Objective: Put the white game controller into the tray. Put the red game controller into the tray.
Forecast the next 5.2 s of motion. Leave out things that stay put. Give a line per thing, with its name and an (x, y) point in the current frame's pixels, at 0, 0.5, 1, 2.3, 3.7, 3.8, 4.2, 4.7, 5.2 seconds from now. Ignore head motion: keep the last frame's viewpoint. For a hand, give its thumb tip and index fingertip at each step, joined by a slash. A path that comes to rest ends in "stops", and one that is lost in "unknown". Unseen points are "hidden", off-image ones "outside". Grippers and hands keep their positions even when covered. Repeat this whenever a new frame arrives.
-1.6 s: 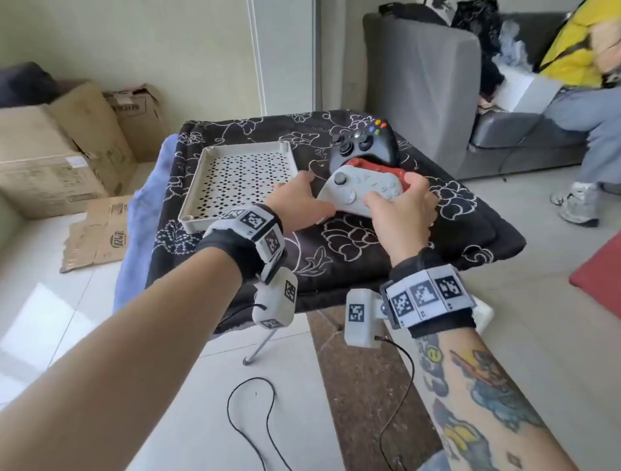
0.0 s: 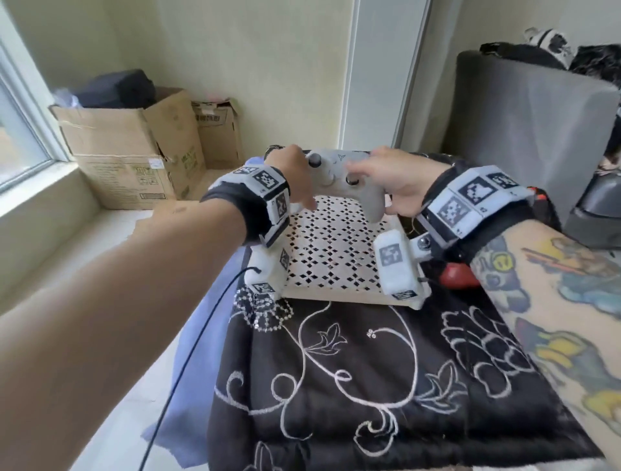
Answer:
red game controller: (458, 276) (458, 276) (458, 276) (518, 270) (498, 172) (490, 125) (377, 110) (346, 173) (343, 192)
left hand: (316, 203)/(299, 181) (322, 200)/(309, 181) (315, 197)/(309, 189) (494, 281)/(470, 257) (478, 257)/(458, 202) (470, 219)/(439, 154) (349, 168)/(341, 127) (322, 213)/(317, 190) (325, 218)/(307, 199)
right hand: (341, 170)/(348, 178) (347, 139)/(366, 159) (344, 142)/(362, 169) (525, 324)/(586, 292) (497, 245)/(511, 187) (492, 199)/(517, 143) (386, 161)/(428, 112) (332, 208)/(373, 174) (359, 210)/(375, 203)

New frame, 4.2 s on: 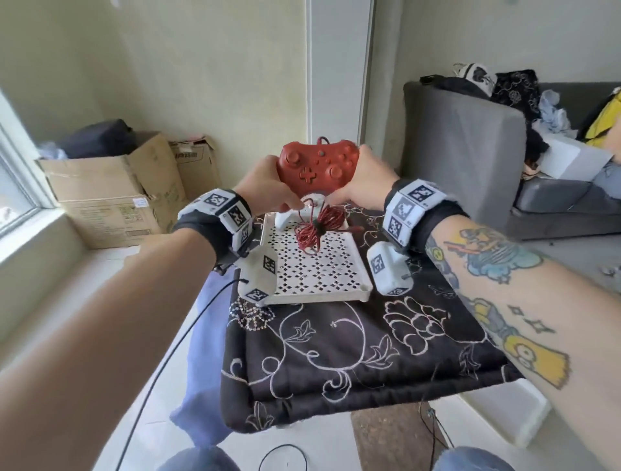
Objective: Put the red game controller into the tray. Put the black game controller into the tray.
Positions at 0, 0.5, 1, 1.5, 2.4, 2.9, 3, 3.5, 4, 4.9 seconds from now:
red game controller: (317, 166) (305, 205) (306, 219) stops
black game controller: (430, 231) (430, 231) (430, 231) (430, 231) (429, 232) (428, 230) (426, 231) (427, 237) (420, 229) (307, 240)
left hand: (300, 209)/(292, 182) (289, 239)/(284, 221) (293, 241)/(278, 227) (285, 219)/(280, 216) (420, 257)/(389, 223) (413, 260)/(390, 227) (410, 262)/(387, 228) (412, 268)/(389, 227) (402, 265)/(382, 223) (288, 271)/(274, 228)
right hand: (326, 200)/(352, 163) (296, 234)/(328, 203) (319, 233)/(331, 225) (342, 228)/(355, 224) (428, 261)/(467, 219) (423, 253)/(444, 225) (425, 254)/(444, 228) (427, 264)/(440, 230) (418, 261)/(426, 225) (309, 268)/(331, 229)

